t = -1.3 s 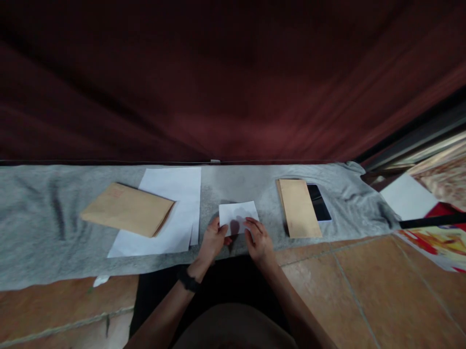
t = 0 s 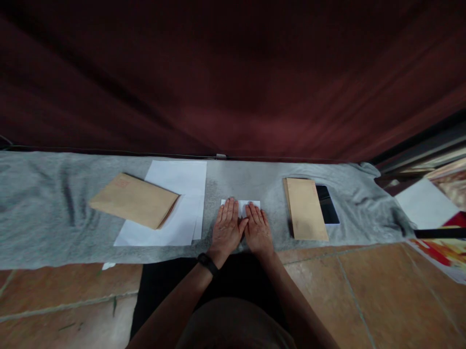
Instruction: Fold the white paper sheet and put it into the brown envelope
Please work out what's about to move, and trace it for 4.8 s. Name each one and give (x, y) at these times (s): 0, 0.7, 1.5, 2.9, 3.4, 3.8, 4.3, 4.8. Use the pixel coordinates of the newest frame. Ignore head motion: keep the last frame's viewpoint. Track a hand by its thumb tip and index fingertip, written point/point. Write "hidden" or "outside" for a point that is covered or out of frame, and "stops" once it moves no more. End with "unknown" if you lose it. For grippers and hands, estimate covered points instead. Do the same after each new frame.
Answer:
left hand: (244, 221)/(236, 203) (237, 221)/(236, 204) (239, 222)/(238, 205) (241, 223)/(239, 206) (239, 224)/(241, 207) (240, 225)/(238, 207) (231, 228)/(226, 211) (224, 234)/(233, 221)
right hand: (247, 222)/(246, 207) (242, 221)/(241, 207) (249, 220)/(251, 205) (258, 220)/(260, 205) (242, 222)/(243, 207) (252, 220)/(254, 205) (260, 220)/(264, 205) (251, 230)/(253, 213)

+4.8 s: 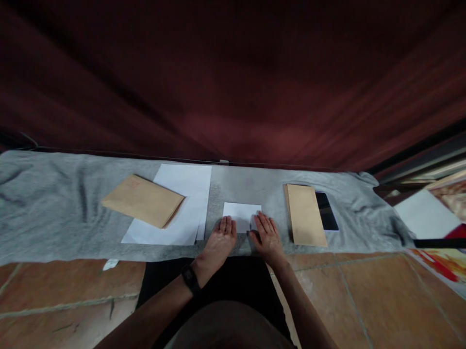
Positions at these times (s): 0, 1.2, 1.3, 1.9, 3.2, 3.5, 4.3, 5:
folded white paper: (242, 217) (243, 221) (243, 221) (244, 219) (245, 220) (246, 220) (245, 219) (252, 216)
left hand: (226, 236)/(235, 224) (227, 220)/(223, 214) (227, 222)/(224, 214) (226, 226)/(224, 216) (247, 229)/(246, 212) (247, 229)/(246, 212) (246, 228)/(244, 212) (228, 223)/(225, 209)

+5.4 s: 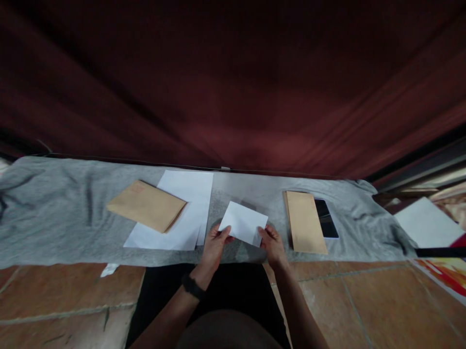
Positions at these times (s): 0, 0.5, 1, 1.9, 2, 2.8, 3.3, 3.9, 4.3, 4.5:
folded white paper: (243, 224) (242, 224) (244, 228) (244, 213) (252, 215) (243, 225) (244, 226) (245, 226) (241, 229) (241, 229)
left hand: (232, 227)/(231, 226) (236, 230)/(234, 229) (236, 228)/(234, 228) (252, 233)/(251, 224) (247, 230)/(244, 217) (231, 233)/(227, 210) (231, 234)/(233, 218) (229, 238)/(234, 226) (201, 229)/(193, 211) (185, 227)/(163, 210)

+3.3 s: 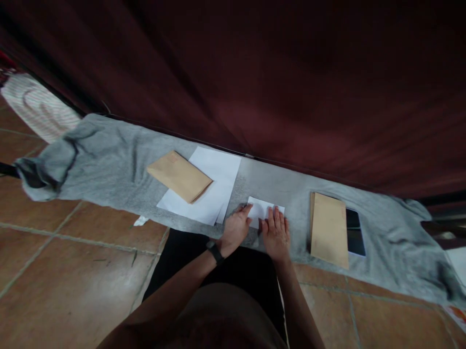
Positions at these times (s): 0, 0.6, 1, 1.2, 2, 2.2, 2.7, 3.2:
brown envelope: (180, 175) (180, 175) (180, 175) (180, 175) (178, 177) (179, 177) (177, 176) (196, 200)
left hand: (248, 220)/(253, 206) (246, 223)/(252, 213) (223, 208)/(218, 189) (208, 203)/(192, 183) (200, 201)/(187, 189) (196, 201)/(186, 189) (195, 204)/(186, 187) (195, 223)/(187, 192)
right hand: (264, 223)/(269, 209) (274, 226)/(282, 212) (273, 223)/(280, 209) (255, 212)/(256, 202) (206, 197)/(206, 192) (206, 193)/(206, 191) (193, 191)/(194, 196) (220, 211)/(222, 218)

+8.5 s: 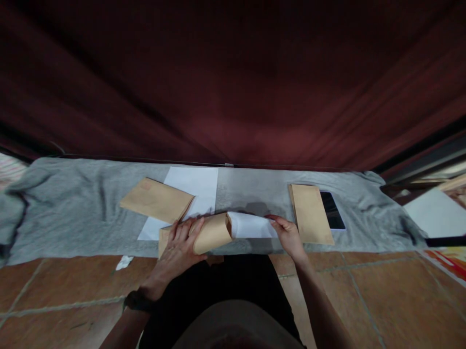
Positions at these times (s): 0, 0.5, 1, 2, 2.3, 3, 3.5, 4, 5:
folded white paper: (253, 226) (247, 229) (240, 236) (241, 227) hidden hidden hidden hidden hidden
brown envelope: (197, 238) (198, 237) (202, 240) (207, 243) (208, 243) (213, 239) (220, 225) (228, 217) (239, 215)
left hand: (204, 250)/(203, 219) (205, 252)/(205, 220) (211, 253)/(210, 221) (217, 256)/(214, 225) (216, 257)/(215, 226) (214, 252)/(223, 229) (215, 238)/(236, 222) (230, 237)/(243, 217) (238, 231)/(234, 230)
right hand: (271, 221)/(265, 220) (264, 225)/(266, 235) (243, 231)/(245, 240) (241, 231)/(237, 234) (241, 232)/(240, 234) (244, 228)/(240, 234) (257, 218)/(249, 219) (257, 218)/(255, 217) (256, 233)/(256, 233)

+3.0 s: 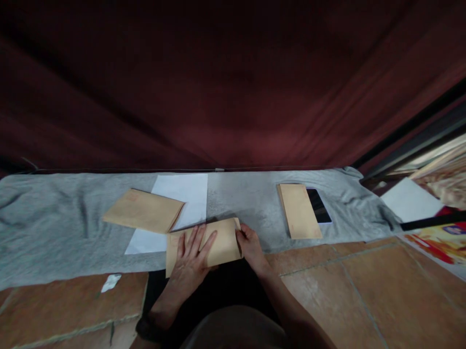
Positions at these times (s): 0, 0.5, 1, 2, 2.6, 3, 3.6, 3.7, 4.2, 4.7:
brown envelope: (205, 246) (211, 230) (219, 222) (230, 219) (231, 217) stops
left hand: (207, 260)/(214, 234) (207, 244)/(227, 226) (222, 242)/(234, 220) (229, 235)/(226, 235) (224, 234)/(218, 226) (220, 233)/(217, 225) (221, 233)/(215, 229) (221, 233)/(215, 229) (219, 237)/(219, 237) (231, 259)/(235, 242)
right hand: (235, 231)/(232, 238) (247, 220)/(239, 221) (248, 220)/(246, 219) (247, 235)/(248, 235) (237, 219)/(231, 208) (223, 203)/(218, 192) (222, 236)/(213, 225) (223, 241)/(214, 229) (235, 241)/(229, 239) (235, 240)/(229, 238)

